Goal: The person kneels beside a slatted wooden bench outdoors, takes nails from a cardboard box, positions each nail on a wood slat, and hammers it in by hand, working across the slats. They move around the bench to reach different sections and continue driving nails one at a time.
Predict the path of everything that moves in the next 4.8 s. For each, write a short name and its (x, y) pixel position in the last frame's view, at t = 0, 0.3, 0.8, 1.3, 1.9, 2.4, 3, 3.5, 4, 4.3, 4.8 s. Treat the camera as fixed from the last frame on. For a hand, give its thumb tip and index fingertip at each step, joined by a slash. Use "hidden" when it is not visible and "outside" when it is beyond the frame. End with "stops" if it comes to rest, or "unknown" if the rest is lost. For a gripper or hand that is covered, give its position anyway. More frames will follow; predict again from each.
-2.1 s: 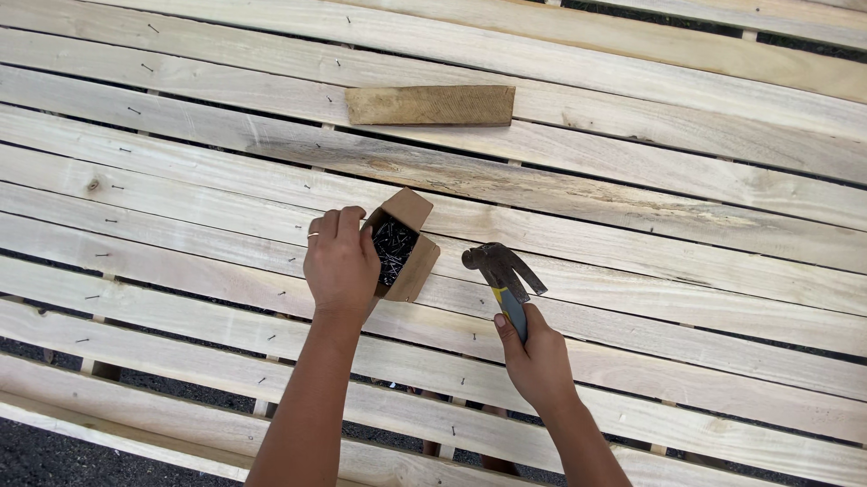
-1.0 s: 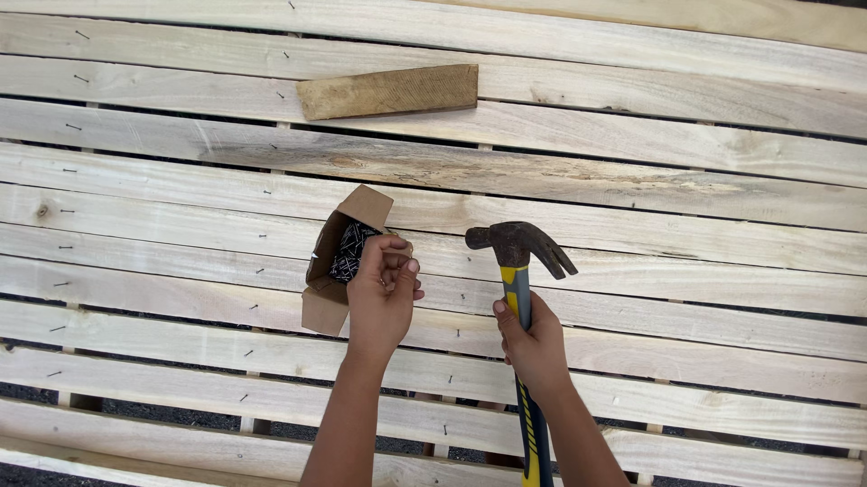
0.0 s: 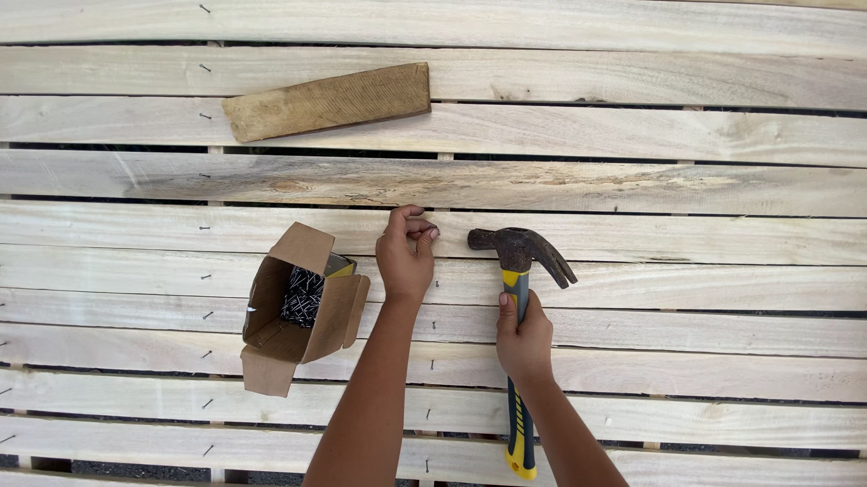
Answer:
claw hammer with yellow and gray handle: (516, 295) (517, 295) (506, 296) (505, 285) (495, 279) (485, 286) (472, 326) (485, 320) (512, 265) (510, 244) (513, 247)
small metal nail: hidden hidden hidden hidden hidden hidden hidden (398, 291) (419, 201) (439, 185) (438, 179)
left hand: (433, 230)/(421, 213) (436, 232)/(424, 221) (442, 237)/(424, 223) (429, 251)/(429, 235) (431, 251)/(435, 232) (316, 285)/(320, 275) (323, 281)/(326, 279) (411, 281)/(415, 271) (425, 200)/(425, 186) (437, 181)/(436, 160) (436, 183)/(437, 171)
right hand: (503, 295)/(504, 309) (503, 296)/(505, 309) (491, 305)/(501, 314) (483, 294)/(499, 309) (475, 286)/(491, 295) (468, 298)/(475, 318) (457, 338)/(465, 357) (462, 334)/(469, 347) (492, 274)/(499, 295) (495, 244)/(495, 261) (498, 250)/(503, 261)

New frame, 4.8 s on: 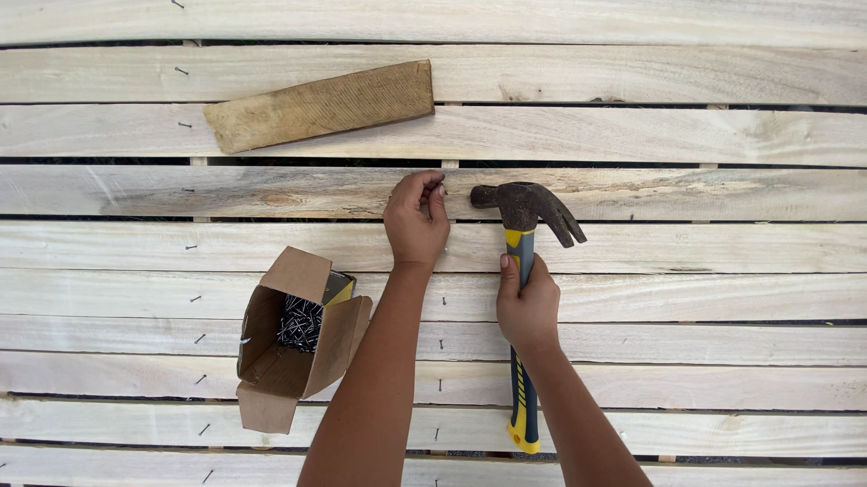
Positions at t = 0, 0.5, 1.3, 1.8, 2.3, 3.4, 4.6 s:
claw hammer with yellow and gray handle: (520, 254) (519, 255) (509, 252) (496, 244) (479, 296) (442, 321) (515, 203)
small metal nail: hidden hidden hidden hidden hidden (287, 352) (442, 127)
left hand: (438, 187)/(439, 175) (449, 199)/(430, 160) (435, 201)/(423, 163) (429, 191)/(422, 164) (305, 322)/(314, 307) (309, 318)/(302, 297) (443, 133)/(438, 129)
right hand: (505, 258)/(510, 268) (502, 258)/(507, 272) (486, 256)/(503, 272) (484, 252)/(502, 266) (460, 304)/(472, 319) (403, 345)/(424, 347) (501, 207)/(511, 227)

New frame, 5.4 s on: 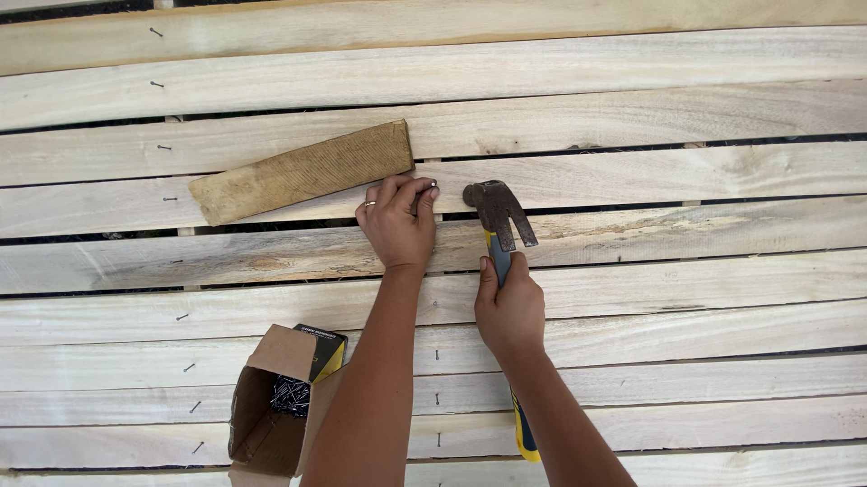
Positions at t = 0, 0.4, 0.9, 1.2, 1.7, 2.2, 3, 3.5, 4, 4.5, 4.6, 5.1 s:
claw hammer with yellow and gray handle: (501, 254) (481, 246) (487, 230) (493, 239) (478, 253) (433, 329) (464, 381) (440, 366) (472, 325) (511, 181) (508, 187) (506, 205)
brown wooden block: (303, 172) (303, 172) (303, 172) (303, 172) (307, 166) (199, 365) (230, 389) stops
small metal nail: hidden hidden hidden hidden hidden hidden hidden (373, 446) (425, 384) (380, 175) (384, 141) (425, 130)
left hand: (434, 186)/(430, 187) (437, 189)/(433, 188) (409, 194)/(400, 174) (409, 193)/(400, 180) (359, 195)/(306, 111) (222, 357)/(139, 335) (315, 342)/(317, 337) (387, 412)/(387, 413) (431, 366)/(437, 360) (389, 173)/(386, 164) (392, 143)/(387, 140) (424, 144)/(424, 146)
right hand: (484, 258)/(497, 271) (464, 252)/(482, 264) (468, 239)/(484, 247) (468, 240)/(486, 239) (462, 256)/(470, 287) (414, 337)/(428, 367) (438, 395)/(451, 414) (392, 402)/(416, 387) (431, 357)/(448, 341) (496, 180)/(506, 205) (494, 189)/(507, 209) (489, 206)/(503, 226)

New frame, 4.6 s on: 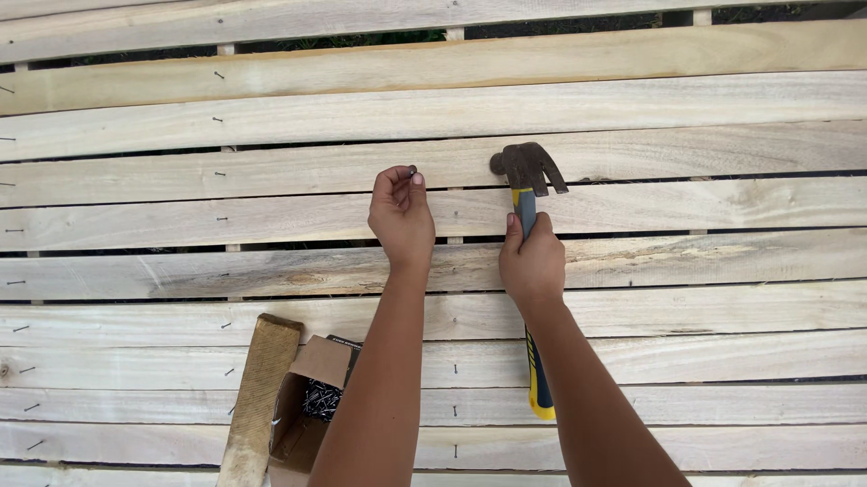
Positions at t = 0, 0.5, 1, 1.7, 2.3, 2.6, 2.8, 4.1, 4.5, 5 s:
claw hammer with yellow and gray handle: (524, 212) (522, 229) (521, 229) (523, 227) (512, 216) (501, 214) (520, 219) (487, 470) outside outside
small metal nail: (413, 172) (449, 161) (452, 162) (456, 165) (456, 161) (456, 161) (456, 161) (456, 161) hidden hidden
small metal nail: hidden hidden hidden hidden hidden hidden hidden (375, 421) outside outside
left hand: (418, 171)/(413, 168) (446, 171)/(446, 173) (447, 169)/(449, 174) (456, 177)/(450, 182) (446, 186)/(438, 165) (436, 184)/(428, 157) (436, 169)/(425, 142) (385, 417)/(374, 420) outside outside
right hand: (511, 214)/(522, 233) (506, 230)/(519, 249) (506, 229)/(519, 247) (508, 228)/(519, 245) (494, 216)/(506, 234) (484, 217)/(500, 233) (504, 224)/(513, 252) outside outside outside

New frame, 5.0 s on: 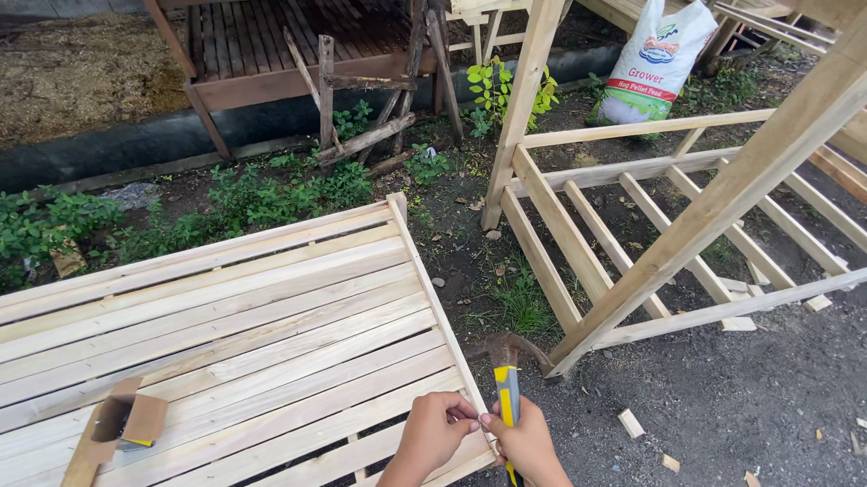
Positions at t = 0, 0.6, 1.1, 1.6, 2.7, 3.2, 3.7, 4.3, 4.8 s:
claw hammer with yellow and gray handle: (508, 395) (569, 290) (536, 236) (429, 174) (300, 123) (228, 139) (199, 214) (212, 271) (235, 271)
small metal nail: (480, 419) (547, 302) (518, 246) (413, 167) (284, 120) (220, 143) (251, 231) (221, 295) (229, 302)
left hand: (476, 423)/(472, 417) (544, 296)/(544, 299) (507, 248)/(510, 252) (407, 169)/(411, 173) (287, 130)/(286, 134) (226, 154)/(223, 158) (255, 243)/(261, 249) (225, 305)/(228, 306) (240, 307)/(242, 307)
right hand: (482, 416)/(493, 412) (541, 303)/(547, 301) (519, 251)/(525, 249) (424, 186)/(426, 187) (313, 129)/(312, 130) (243, 144)/(242, 144) (213, 215)/(214, 213) (214, 274)/(225, 269) (241, 270)/(243, 270)

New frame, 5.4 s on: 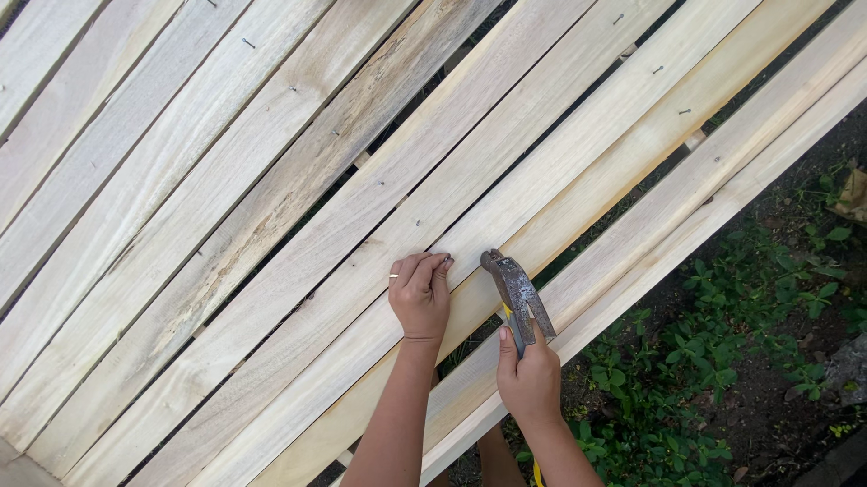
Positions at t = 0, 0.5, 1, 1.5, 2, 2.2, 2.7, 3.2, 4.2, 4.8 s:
claw hammer with yellow and gray handle: (520, 325) (527, 315) (516, 317) (517, 325) (496, 184) (480, 157) (472, 169) (566, 279) (550, 344) (554, 364)
open cardboard box of nails: outside outside outside outside outside outside outside (422, 92) stops
small metal nail: hidden hidden hidden hidden hidden hidden hidden hidden (418, 105) (441, 286)
left hand: (447, 257)/(442, 258) (457, 257)/(454, 254) (457, 259)/(454, 252) (439, 270)/(431, 253) (411, 215)/(412, 197) (366, 36)/outside (386, 74)/(381, 73) (422, 153)/(426, 152) (414, 97)/(411, 104) (443, 286)/(440, 272)
right hand: (503, 330)/(508, 328) (510, 322)/(517, 330) (496, 330)/(507, 332) (496, 332)/(510, 310) (477, 175)/(482, 205) (458, 143)/(469, 166) (453, 160)/(465, 184) (551, 274)/(536, 292) (527, 346)/(525, 360) (531, 371)/(529, 374)

